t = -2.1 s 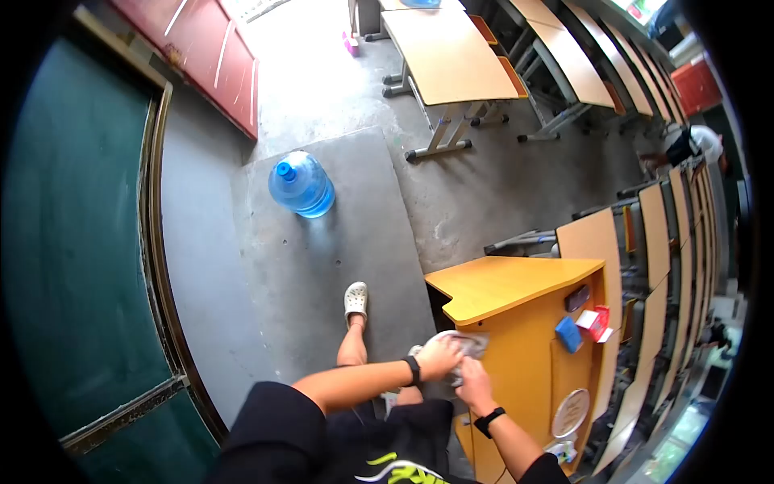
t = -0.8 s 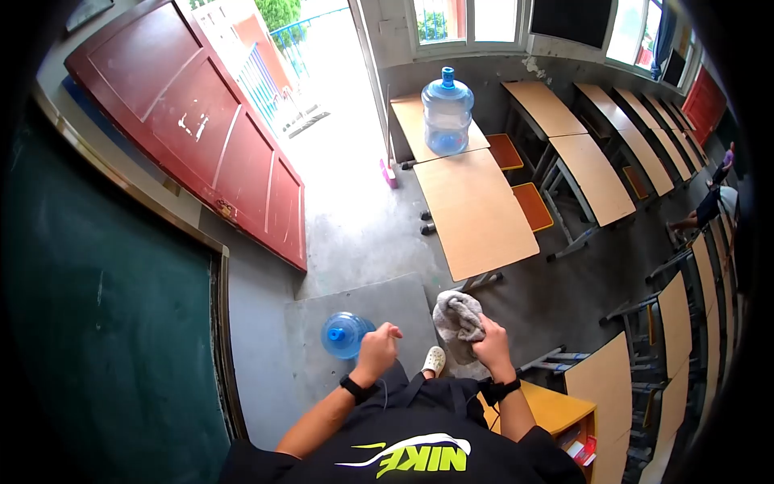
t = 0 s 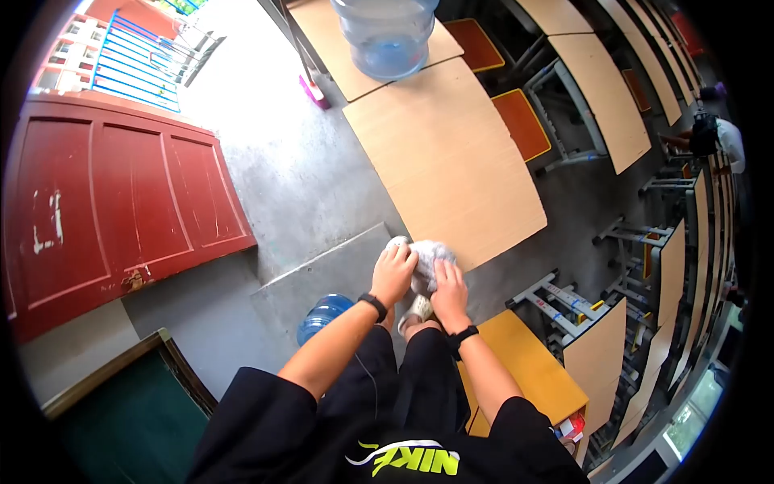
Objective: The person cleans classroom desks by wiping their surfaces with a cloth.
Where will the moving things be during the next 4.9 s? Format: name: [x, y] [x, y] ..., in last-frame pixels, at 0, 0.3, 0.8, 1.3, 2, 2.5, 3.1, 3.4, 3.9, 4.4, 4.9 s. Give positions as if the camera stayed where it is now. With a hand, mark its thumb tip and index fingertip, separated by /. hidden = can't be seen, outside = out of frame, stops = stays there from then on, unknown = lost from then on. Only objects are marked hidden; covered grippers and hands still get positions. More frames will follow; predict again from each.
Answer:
gray cleaning cloth: [428, 263] [450, 226] [452, 227] [439, 219] [386, 117] [449, 222] [519, 222] [532, 207] [439, 228] [461, 203] [505, 152]
left hand: [410, 266]/[413, 259] [428, 235]/[428, 227] [426, 235]/[431, 227] [421, 227]/[424, 217] [359, 122]/[363, 116] [428, 221]/[432, 219] [504, 213]/[509, 213] [518, 196]/[523, 197] [417, 225]/[425, 223] [438, 196]/[447, 194] [492, 140]/[499, 140]
right hand: [441, 281]/[438, 260] [443, 241]/[443, 227] [446, 242]/[447, 229] [437, 237]/[438, 224] [381, 125]/[382, 118] [439, 245]/[448, 228] [511, 239]/[521, 226] [524, 221]/[533, 209] [423, 250]/[437, 234] [454, 223]/[462, 205] [500, 167]/[509, 154]

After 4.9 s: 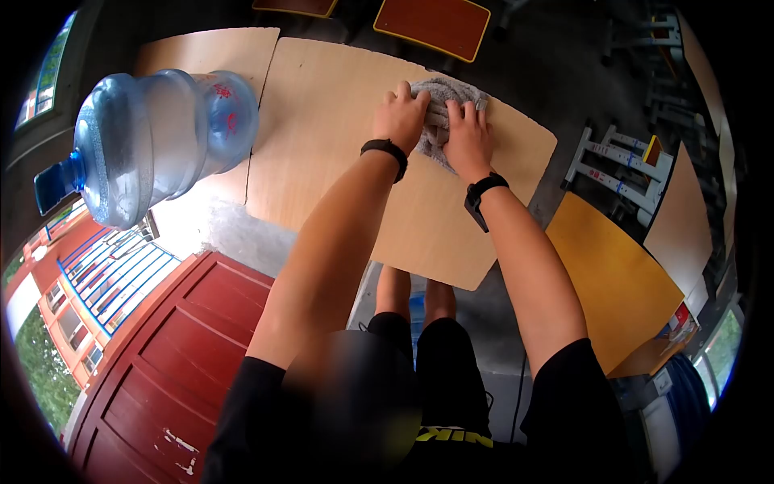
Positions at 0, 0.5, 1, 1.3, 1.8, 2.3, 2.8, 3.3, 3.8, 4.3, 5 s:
gray cleaning cloth: [444, 109] [434, 101] [351, 222] [349, 224] [340, 168] [336, 159] [330, 132] stops
left hand: [414, 112]/[423, 101] [412, 117]/[413, 106] [332, 247]/[334, 236] [328, 243]/[329, 235] [314, 181]/[318, 176] [311, 163]/[316, 160] [306, 135]/[311, 131] stops
right hand: [453, 134]/[451, 109] [439, 135]/[441, 104] [365, 244]/[356, 229] [363, 244]/[352, 231] [360, 187]/[345, 169] [356, 173]/[342, 151] [351, 140]/[334, 116] [349, 140]/[334, 115] [348, 138]/[331, 116] [350, 139]/[335, 120] [349, 130]/[334, 121]

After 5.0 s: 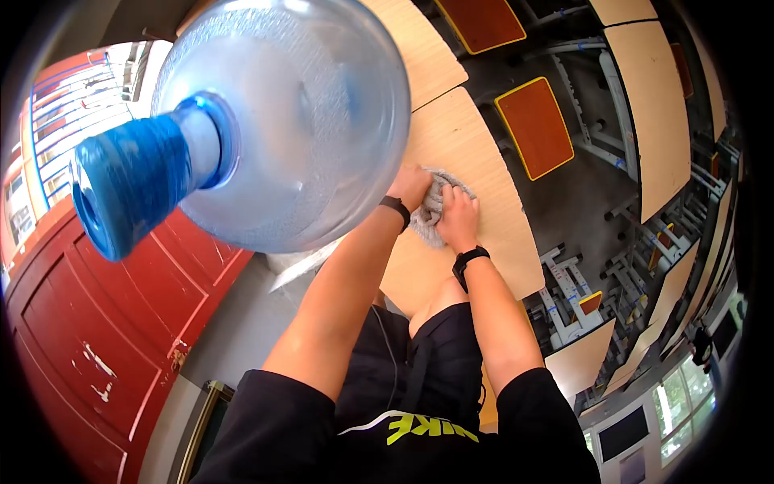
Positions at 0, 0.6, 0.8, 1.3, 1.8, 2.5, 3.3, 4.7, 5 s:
gray cleaning cloth: [437, 202] [434, 205] [432, 205] [358, 228] [404, 196] [432, 179] [445, 149] stops
left hand: [419, 184]/[420, 185] [415, 194]/[418, 191] [411, 204]/[413, 199] [339, 247]/[341, 246] [382, 206]/[385, 203] [416, 173]/[417, 170] [420, 155]/[422, 153] stops
right hand: [446, 207]/[443, 194] [442, 212]/[441, 195] [438, 216]/[439, 196] [378, 241]/[367, 227] [416, 213]/[415, 196] [440, 198]/[447, 173] [469, 149]/[455, 134] stops

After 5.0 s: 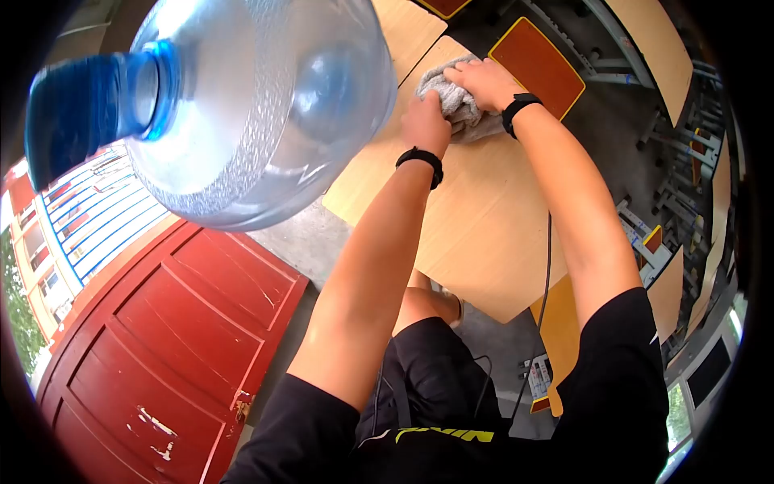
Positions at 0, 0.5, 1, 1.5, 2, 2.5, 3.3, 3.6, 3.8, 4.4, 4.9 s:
gray cleaning cloth: [457, 100] [447, 107] [419, 164] [399, 203] [353, 235] [379, 216] [383, 216] [381, 217] [384, 217] [375, 224] [200, 246]
left hand: [437, 117]/[435, 109] [436, 140]/[433, 127] [412, 192]/[410, 184] [397, 234]/[394, 229] [380, 261]/[372, 256] [375, 240]/[372, 237] [377, 237]/[375, 231] [374, 239]/[372, 234] [377, 238]/[377, 235] [351, 235]/[355, 230] [195, 261]/[189, 260]
right hand: [481, 90]/[457, 79] [477, 110]/[458, 95] [448, 162]/[431, 148] [427, 196]/[410, 186] [365, 226]/[355, 225] [407, 225]/[396, 206] [406, 222]/[394, 209] [405, 221]/[395, 209] [401, 224]/[392, 210] [392, 233]/[383, 207] [227, 258]/[205, 244]

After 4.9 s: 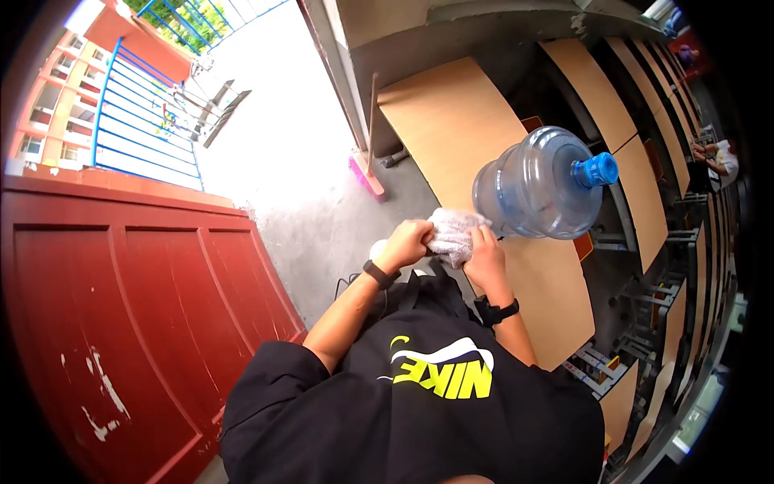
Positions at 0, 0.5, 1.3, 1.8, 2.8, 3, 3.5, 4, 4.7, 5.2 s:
gray cleaning cloth: [453, 234] [462, 175] [398, 179] [413, 180] [416, 175] [411, 178] [424, 189] [490, 207] [494, 210] [541, 188]
clear blue water jug: [542, 185] [542, 185] [540, 189] [588, 254] [588, 322] [588, 322] [581, 320] stops
left hand: [420, 242]/[421, 238] [418, 202]/[408, 202] [373, 208]/[370, 205] [385, 199]/[381, 196] [385, 190]/[383, 186] [381, 193]/[378, 191] [400, 203]/[397, 197] [466, 209]/[469, 206] [473, 215]/[490, 203] [527, 191]/[538, 183]
right hand: [472, 252]/[468, 234] [592, 192]/[623, 186] [592, 173]/[611, 171] [653, 277]/[661, 278] [641, 338]/[638, 352] [642, 337]/[638, 348] [588, 285]/[613, 289] [482, 238]/[498, 216] [476, 228]/[496, 213] [527, 201]/[543, 193]

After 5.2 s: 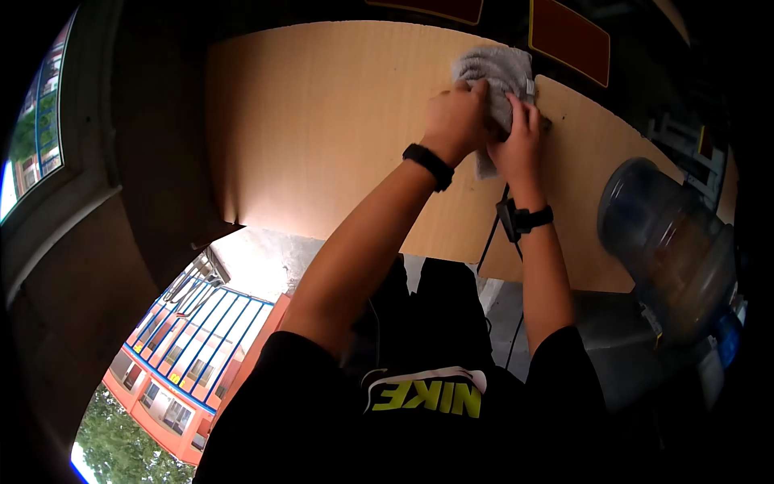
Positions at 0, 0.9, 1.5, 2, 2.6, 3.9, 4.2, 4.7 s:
gray cleaning cloth: [496, 87] [389, 58] [396, 162] [513, 142] [303, 209] [291, 184] [240, 210] [292, 189]
left hand: [479, 122]/[483, 87] [383, 91]/[370, 61] [375, 205]/[380, 164] [490, 181]/[502, 146] [308, 246]/[295, 221] [299, 230]/[285, 202] [247, 234]/[233, 220] [289, 226]/[281, 197]
right hand: [492, 128]/[506, 95] [402, 87]/[395, 54] [401, 212]/[405, 177] [500, 183]/[520, 155] [325, 241]/[308, 220] [309, 222]/[290, 200] [249, 220]/[231, 207] [307, 231]/[297, 199]

